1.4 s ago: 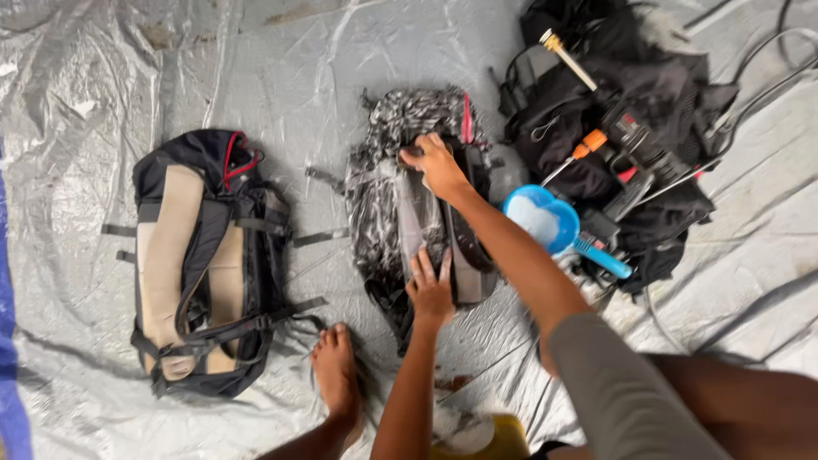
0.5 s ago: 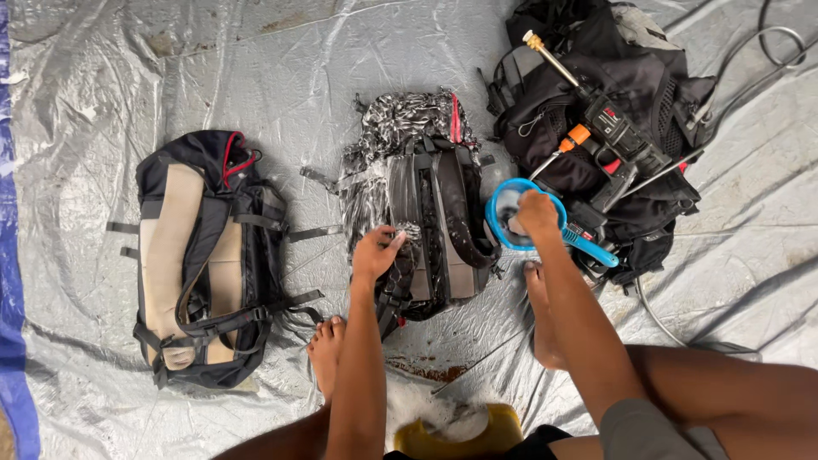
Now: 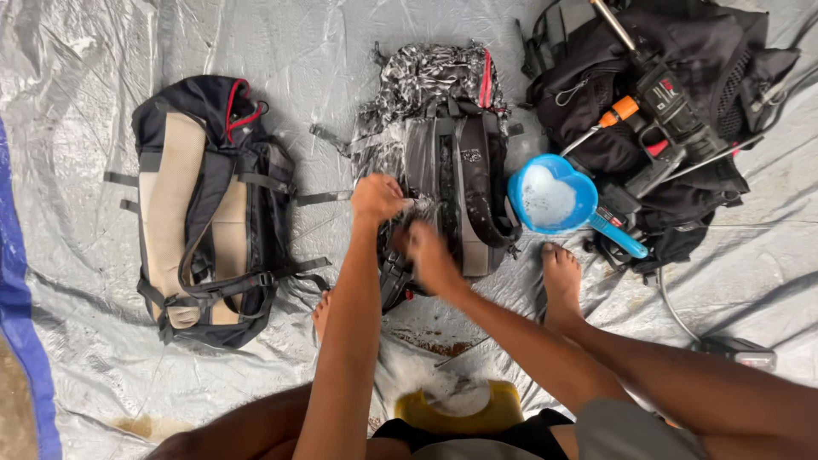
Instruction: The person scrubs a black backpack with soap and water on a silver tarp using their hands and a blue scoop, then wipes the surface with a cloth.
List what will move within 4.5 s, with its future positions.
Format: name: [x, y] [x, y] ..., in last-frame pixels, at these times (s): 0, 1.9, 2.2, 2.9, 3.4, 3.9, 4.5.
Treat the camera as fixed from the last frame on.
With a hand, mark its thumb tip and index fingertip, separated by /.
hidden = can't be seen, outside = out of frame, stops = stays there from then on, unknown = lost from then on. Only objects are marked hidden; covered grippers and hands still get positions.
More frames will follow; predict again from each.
small dark scrub brush: [406, 240] hidden hidden hidden [389, 273] [397, 241] [402, 199]
left hand: [409, 202]/[405, 199] [448, 155]/[418, 160] [445, 160]/[417, 162] [432, 154]/[431, 130] [427, 157]/[426, 130] [429, 159]/[426, 150] [432, 161]/[411, 169]
right hand: [416, 257]/[391, 229] [394, 266]/[377, 259] [394, 248]/[396, 240] [372, 269]/[383, 269] [385, 269]/[381, 260] [399, 246]/[386, 238] [392, 210]/[392, 207]

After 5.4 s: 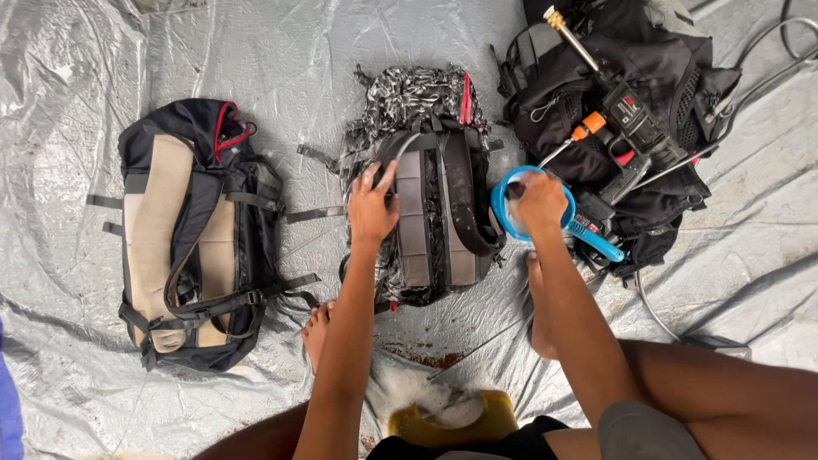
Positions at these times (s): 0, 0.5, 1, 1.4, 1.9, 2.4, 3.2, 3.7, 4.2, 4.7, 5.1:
small dark scrub brush: [516, 190] [404, 248] [405, 254] [411, 268] [436, 232] [434, 219] [433, 256] [424, 271] [527, 176] [527, 193] [504, 172]
left hand: [400, 198]/[394, 160] [375, 199]/[388, 162] [373, 192]/[376, 153] [373, 193]/[376, 154] [395, 195]/[384, 162] [411, 206]/[388, 165] [412, 208]/[390, 166] [391, 209]/[393, 163] [417, 203]/[420, 184] [482, 219]/[450, 186] [482, 235]/[450, 207]
right hand: [522, 208]/[519, 190] [397, 244]/[392, 233] [400, 244]/[382, 237] [411, 266]/[394, 253] [430, 238]/[423, 212] [420, 225]/[423, 200] [420, 255]/[422, 231] [417, 273]/[414, 250] [513, 187]/[534, 165] [520, 216]/[557, 164] [498, 193]/[511, 167]

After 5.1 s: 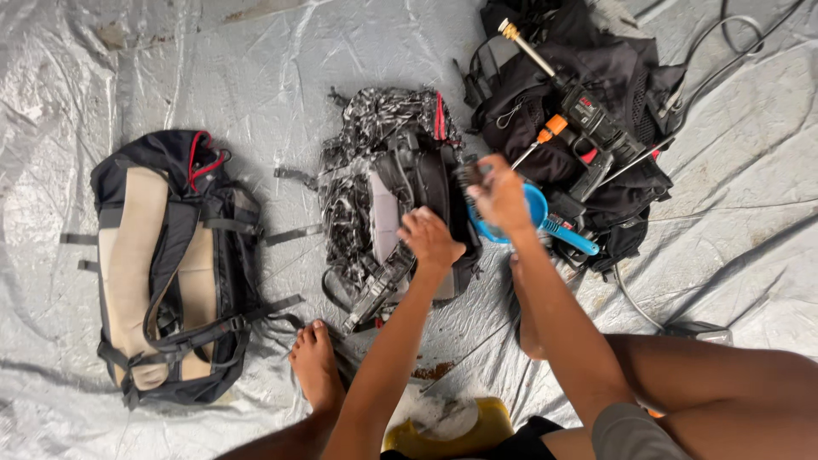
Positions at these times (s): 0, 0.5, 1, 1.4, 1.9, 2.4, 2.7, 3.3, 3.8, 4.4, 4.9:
small dark scrub brush: [470, 178] [422, 208] [412, 210] [416, 170] [444, 218] [438, 216] [433, 212] [411, 299] [422, 273] [416, 225] [437, 255]
left hand: [455, 241]/[422, 215] [437, 241]/[417, 216] [429, 244]/[416, 237] [410, 241]/[409, 235] [433, 251]/[433, 249] [443, 286]/[450, 276] [429, 327]/[437, 322] [422, 230]/[431, 205] [411, 222]/[435, 206] [414, 238]/[405, 181] [452, 238]/[420, 222]
right hand: [466, 198]/[477, 172] [420, 218]/[409, 194] [419, 207]/[403, 189] [418, 192]/[402, 179] [435, 237]/[429, 216] [429, 230]/[428, 206] [425, 229]/[419, 205] [439, 291]/[427, 276] [463, 257]/[457, 252] [410, 239]/[398, 211] [436, 269]/[419, 264]

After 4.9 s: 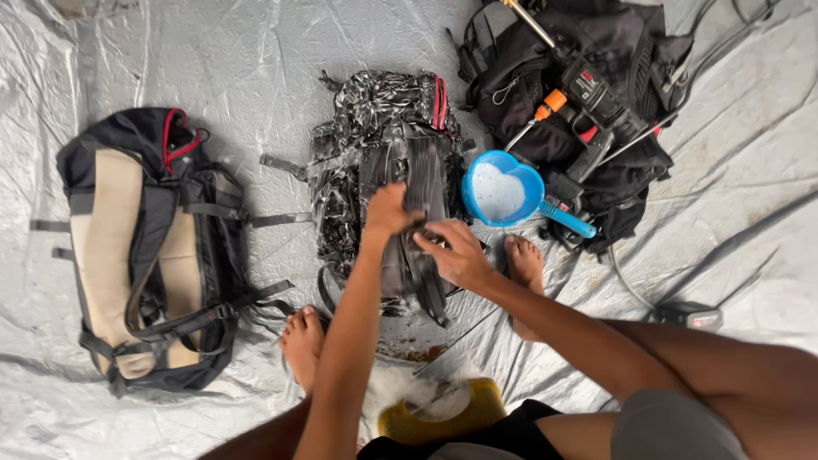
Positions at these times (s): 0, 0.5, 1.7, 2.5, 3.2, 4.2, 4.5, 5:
small dark scrub brush: [431, 235] [418, 221] [419, 267] [426, 246] [497, 168] [420, 236] [398, 202] [422, 236]
left hand: [447, 216]/[414, 200] [415, 190]/[401, 151] [399, 182]/[405, 157] [411, 175]/[407, 153] [437, 243]/[411, 215] [399, 187]/[396, 142] [389, 185]/[391, 141] [385, 186]/[385, 143]
right hand: [430, 249]/[413, 244] [454, 226]/[446, 214] [410, 277]/[403, 260] [409, 265]/[404, 248] [486, 181]/[509, 165] [401, 249]/[398, 226] [393, 215]/[388, 202] [411, 252]/[405, 231]

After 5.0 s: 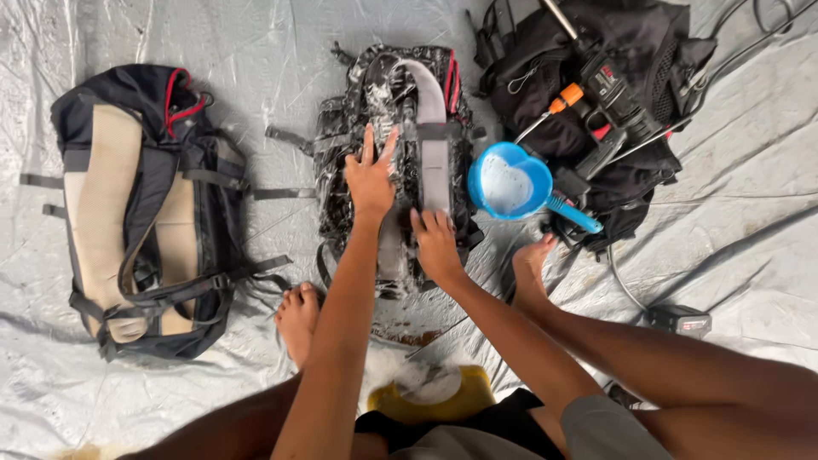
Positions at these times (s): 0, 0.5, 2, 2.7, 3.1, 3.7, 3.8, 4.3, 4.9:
small dark scrub brush: [426, 221] [414, 216] [420, 216] [403, 276] [380, 270] [377, 246] [368, 291] [364, 255] [385, 219]
left hand: [394, 166]/[401, 121] [410, 204]/[414, 170] [402, 208]/[388, 169] [394, 216]/[394, 168] [378, 204]/[391, 165] [357, 197]/[395, 168] stops
right hand: [412, 236]/[410, 215] [425, 243]/[420, 218] [415, 216]/[415, 192] [399, 287]/[381, 259] [375, 265]/[369, 246] [372, 263]/[361, 240] [367, 294]/[346, 272] [363, 249]/[350, 234] [378, 240]/[361, 220]

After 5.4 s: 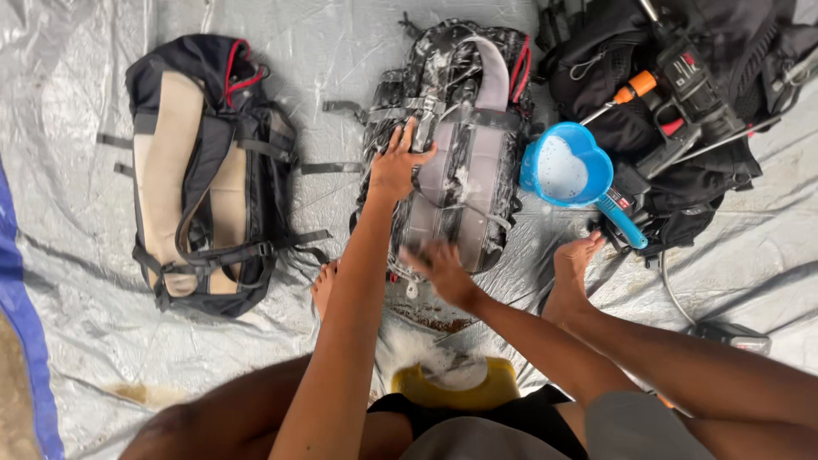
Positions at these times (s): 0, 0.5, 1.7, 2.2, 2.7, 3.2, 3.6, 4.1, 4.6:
small dark scrub brush: [421, 257] [458, 267] [484, 196] [469, 195] [466, 142] [462, 171] [448, 228] [450, 201] [464, 209]
left hand: [404, 180]/[447, 142] [409, 182]/[445, 144] [445, 181]/[445, 131] [428, 199]/[456, 144] [414, 197]/[445, 132] [421, 213]/[443, 136] [418, 197]/[450, 142] [424, 182]/[450, 149] [483, 170]/[492, 131]
right hand: [421, 259]/[405, 234] [452, 264]/[443, 253] [475, 211]/[459, 189] [463, 216]/[448, 187] [446, 150]/[459, 121] [446, 182]/[448, 155] [435, 228]/[433, 205] [433, 207]/[441, 199] [464, 223]/[457, 200]

